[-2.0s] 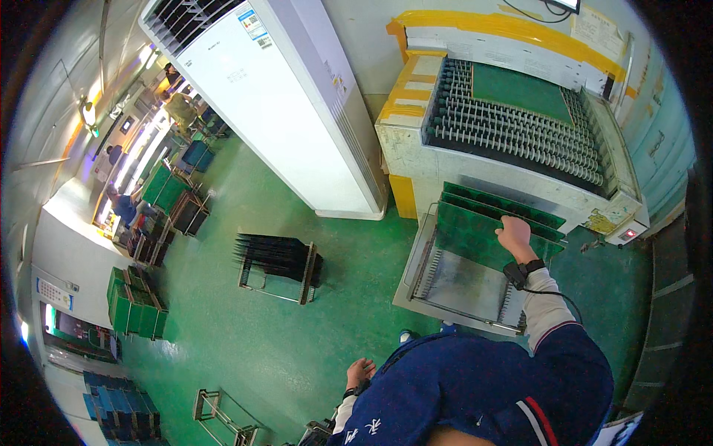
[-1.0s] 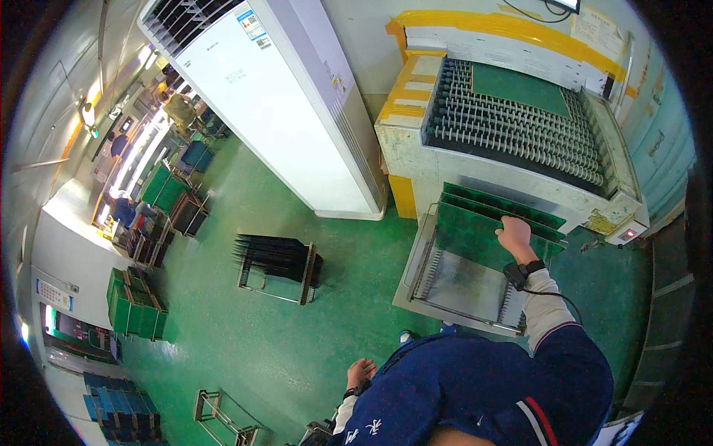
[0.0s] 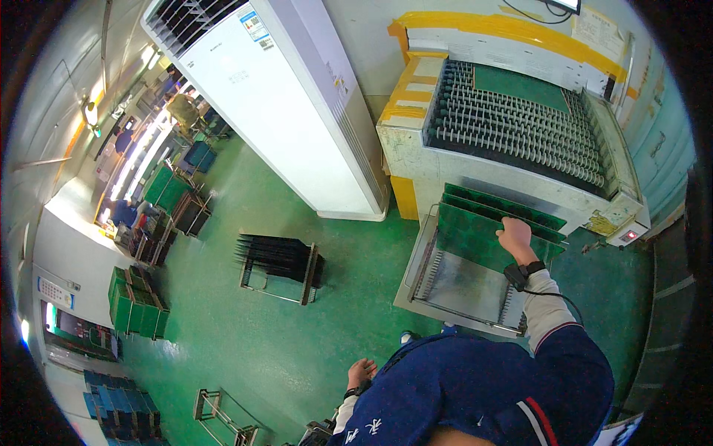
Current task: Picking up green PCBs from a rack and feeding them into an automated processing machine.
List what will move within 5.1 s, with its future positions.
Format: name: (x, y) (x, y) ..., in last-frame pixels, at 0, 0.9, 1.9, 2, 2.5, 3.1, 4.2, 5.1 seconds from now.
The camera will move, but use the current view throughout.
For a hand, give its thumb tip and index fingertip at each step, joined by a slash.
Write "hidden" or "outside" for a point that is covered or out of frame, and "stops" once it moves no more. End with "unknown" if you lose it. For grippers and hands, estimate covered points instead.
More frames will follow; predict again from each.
green PCB panel: (488, 240) (488, 239) (488, 240) (488, 240) (488, 239) (495, 228) (535, 130) (522, 115)
right hand: (499, 233)/(507, 229) (499, 233)/(507, 229) (500, 233)/(507, 229) (500, 233)/(507, 229) (499, 233)/(508, 227) (511, 217)/(519, 209) (549, 159)/(546, 162) (528, 157)/(531, 146)

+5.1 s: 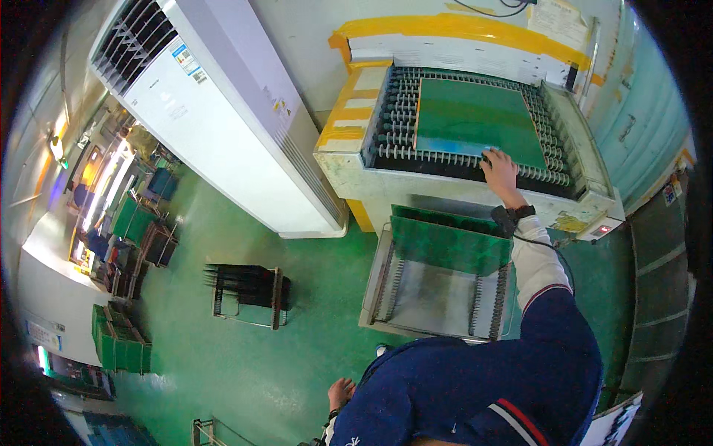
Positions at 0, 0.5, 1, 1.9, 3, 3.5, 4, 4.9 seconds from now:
green PCB panel: (449, 245) (449, 245) (449, 245) (436, 255) (460, 267) (453, 265) (449, 254) (451, 245)
left hand: (344, 382)/(343, 378) (348, 386)/(345, 380) (337, 381)/(340, 379) (336, 387)/(338, 384) (330, 379)/(335, 376) (340, 393)/(335, 384) (342, 390)/(341, 384) (338, 385)/(339, 382)
right hand: (483, 165)/(487, 152) (482, 166)/(484, 152) (458, 233)/(460, 222) (455, 237)/(461, 231) (461, 259)/(463, 232) (461, 251)/(462, 237) (457, 232)/(462, 228) (460, 225)/(468, 218)

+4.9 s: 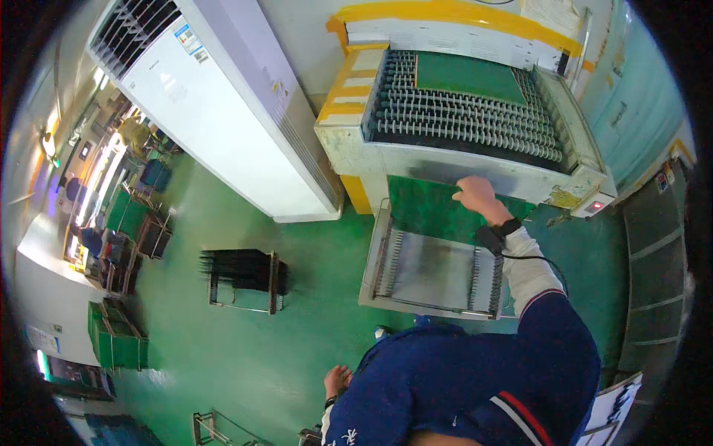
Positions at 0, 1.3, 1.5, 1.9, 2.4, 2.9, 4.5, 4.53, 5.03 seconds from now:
green PCB panel: (451, 210) (480, 146) (476, 142) (475, 137) (477, 134) (474, 129) stops
left hand: (340, 367)/(340, 364) (339, 360)/(339, 357) (341, 360)/(340, 357) (342, 361)/(341, 357) (345, 361)/(342, 358) (343, 363)/(342, 361) (350, 377)/(350, 375) stops
right hand: (457, 198)/(463, 190) (500, 186)/(500, 188) (491, 183)/(490, 188) (488, 176)/(486, 181) (490, 170)/(486, 175) (488, 164)/(485, 171) (460, 197)/(465, 190) stops

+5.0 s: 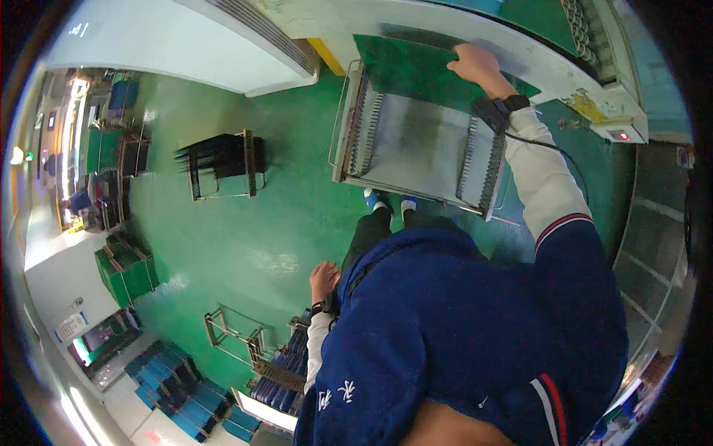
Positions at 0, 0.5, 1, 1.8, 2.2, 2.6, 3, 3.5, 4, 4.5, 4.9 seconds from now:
left hand: (324, 263)/(326, 261) (314, 224)/(314, 225) (357, 182)/(336, 173) (349, 176)/(340, 178) (350, 175)/(340, 179) (351, 176)/(340, 179) (352, 174)/(340, 179) (350, 172)/(341, 178) (351, 175)/(342, 180) (354, 175)/(346, 178) (355, 175)/(348, 177)

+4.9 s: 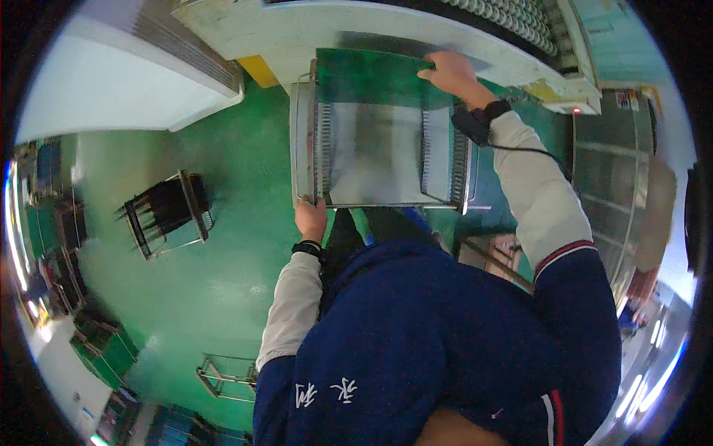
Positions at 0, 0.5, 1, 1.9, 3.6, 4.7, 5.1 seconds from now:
green PCB panel: (385, 79) (393, 64) (491, 15) (467, 30) (454, 8) outside (452, 3)
right hand: (423, 73)/(428, 59) (451, 62)/(456, 51) (585, 71)/(583, 60) (495, 91)/(486, 88) (472, 69)/(463, 74) (474, 46)/(465, 51) (472, 45)/(461, 50)

